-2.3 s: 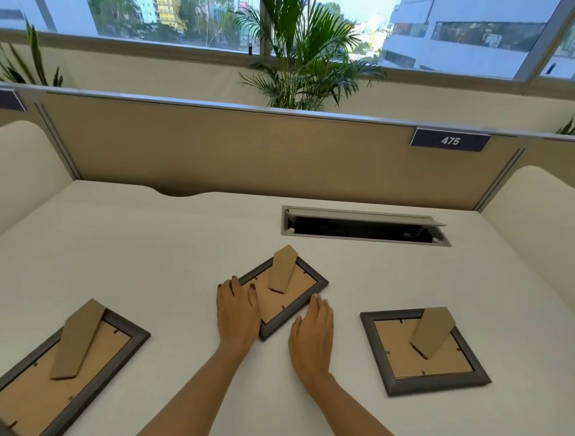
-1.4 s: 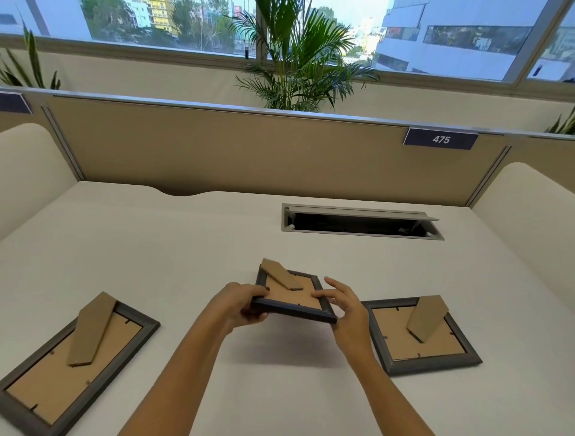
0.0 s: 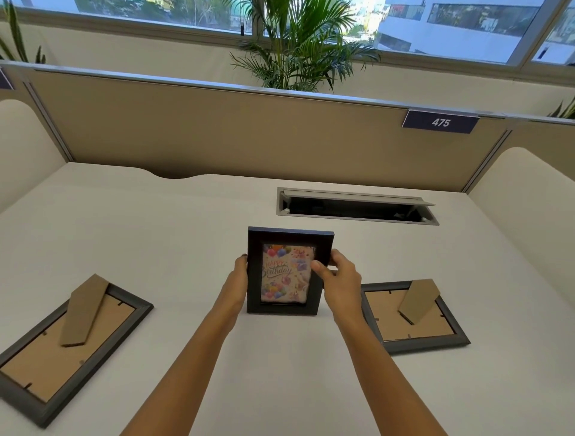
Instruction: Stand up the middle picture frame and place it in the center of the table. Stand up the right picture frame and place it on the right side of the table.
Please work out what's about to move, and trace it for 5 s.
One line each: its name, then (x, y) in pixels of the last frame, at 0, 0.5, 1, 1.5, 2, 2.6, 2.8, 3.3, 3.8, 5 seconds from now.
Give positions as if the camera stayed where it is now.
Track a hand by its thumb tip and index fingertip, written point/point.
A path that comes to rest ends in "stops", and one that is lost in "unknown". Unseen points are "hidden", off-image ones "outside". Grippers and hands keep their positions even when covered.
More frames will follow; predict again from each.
brown frame with flower picture: (411, 316) (411, 316) (411, 316) (406, 316) (393, 312) (395, 322) (394, 321) (412, 329) (444, 342) (437, 337)
left hand: (243, 256)/(264, 264) (236, 264)/(236, 261) (349, 310)/(338, 271) (397, 335)/(375, 308) (394, 309)/(376, 293) (416, 295)/(401, 287) (415, 295)/(407, 296) (439, 305)/(417, 287) (509, 324)/(448, 273) (466, 278)/(439, 257)
right hand: (315, 260)/(320, 251) (331, 263)/(339, 254) (424, 321)/(428, 304) (444, 335)/(461, 320) (431, 344)/(450, 336) (408, 323)/(405, 323) (417, 323)/(425, 322) (441, 330)/(449, 330) (473, 344)/(463, 342) (572, 327)/(558, 322)

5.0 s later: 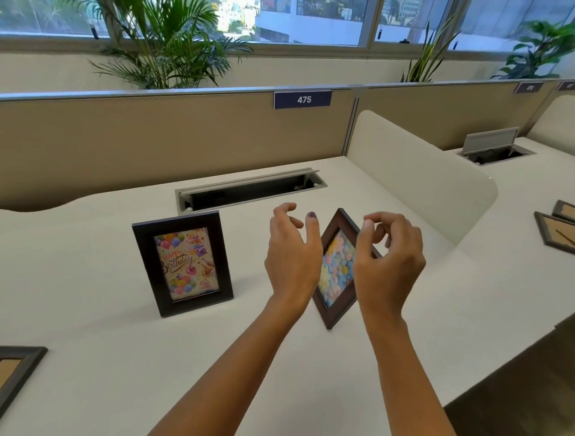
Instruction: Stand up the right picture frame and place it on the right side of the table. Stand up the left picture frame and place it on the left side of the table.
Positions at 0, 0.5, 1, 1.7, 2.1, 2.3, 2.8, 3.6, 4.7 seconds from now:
brown frame with emoji picture: (13, 370) (13, 370) (13, 370) outside outside outside outside (22, 395) (17, 404)
left hand: (311, 211)/(295, 202) (190, 253)/(193, 244) outside outside outside outside outside outside outside
right hand: (373, 220)/(370, 221) (227, 259)/(228, 251) (100, 361)/(91, 329) (17, 395)/(31, 341) (43, 379)/(23, 349) (52, 396)/(19, 365) (59, 385)/(44, 378) (94, 364)/(92, 344) (86, 370)/(70, 361)

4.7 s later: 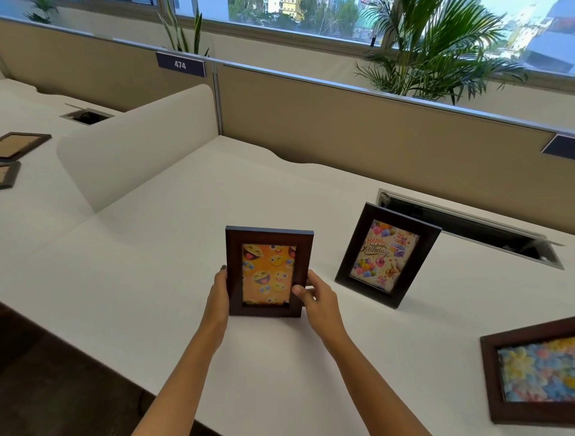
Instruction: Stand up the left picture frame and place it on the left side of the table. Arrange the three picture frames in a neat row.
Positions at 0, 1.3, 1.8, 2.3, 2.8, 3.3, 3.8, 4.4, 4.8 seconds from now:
black frame with birthday picture: (385, 256) (385, 256) (385, 256) (385, 256) (385, 256) (385, 256) (385, 256) (383, 257) (369, 233)
brown frame with emoji picture: (268, 273) (263, 225) (269, 174) (267, 172) stops
left hand: (225, 268)/(249, 266) (225, 223)/(230, 217) (240, 170)/(245, 167) (242, 168)/(245, 166) (242, 173)/(241, 168) (276, 173)/(276, 162) (329, 226)/(336, 217) (348, 262)/(351, 254) (334, 238)/(335, 229)
right hand: (295, 281)/(292, 269) (290, 242)/(291, 236) (290, 189)/(292, 186) (285, 186)/(288, 183) (284, 186)/(294, 183) (299, 176)/(304, 170) (426, 233)/(442, 221) (404, 285)/(408, 277) (385, 262)/(388, 256)

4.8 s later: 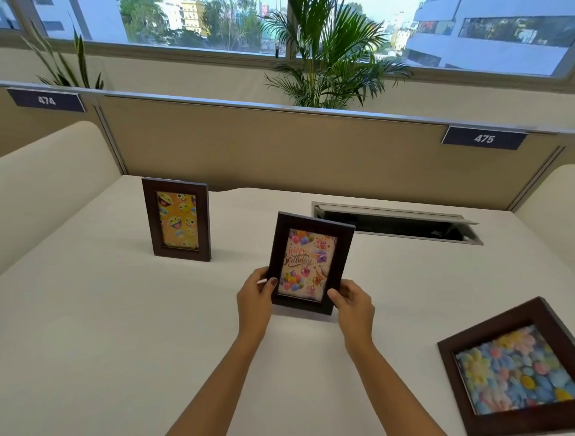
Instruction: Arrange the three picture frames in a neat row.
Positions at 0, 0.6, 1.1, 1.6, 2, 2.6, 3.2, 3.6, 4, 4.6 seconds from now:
black frame with birthday picture: (307, 264) (258, 230) (246, 228) (243, 225) stops
brown frame with flower picture: (516, 369) (516, 369) (516, 369) (516, 369) (516, 369) (516, 369) (516, 369) (516, 369) (516, 369) (452, 340)
left hand: (272, 278)/(271, 267) (209, 276)/(187, 261) (221, 276)/(200, 260) (227, 276)/(208, 260) (229, 278)/(209, 260) (247, 279)/(236, 264) (315, 290)/(304, 269) (388, 334)/(385, 311) (403, 358)/(402, 334) (380, 332)/(375, 309)
right hand: (331, 291)/(332, 282) (280, 252)/(284, 245) (271, 248)/(274, 241) (268, 245)/(271, 238) (269, 258)/(282, 246) (292, 281)/(301, 270) (377, 280)/(382, 266) (570, 391)/outside (529, 415)/outside (490, 386)/(501, 382)

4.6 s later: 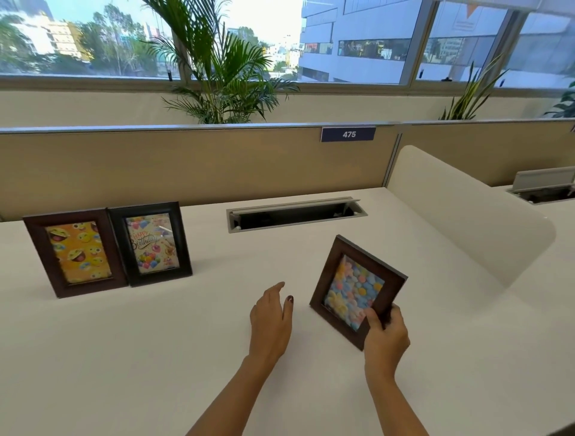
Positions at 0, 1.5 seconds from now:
brown frame with flower picture: (354, 292) (236, 252)
left hand: (288, 297)/(284, 281) (198, 266)/(194, 262)
right hand: (369, 310)/(376, 304) (247, 250)/(251, 242)

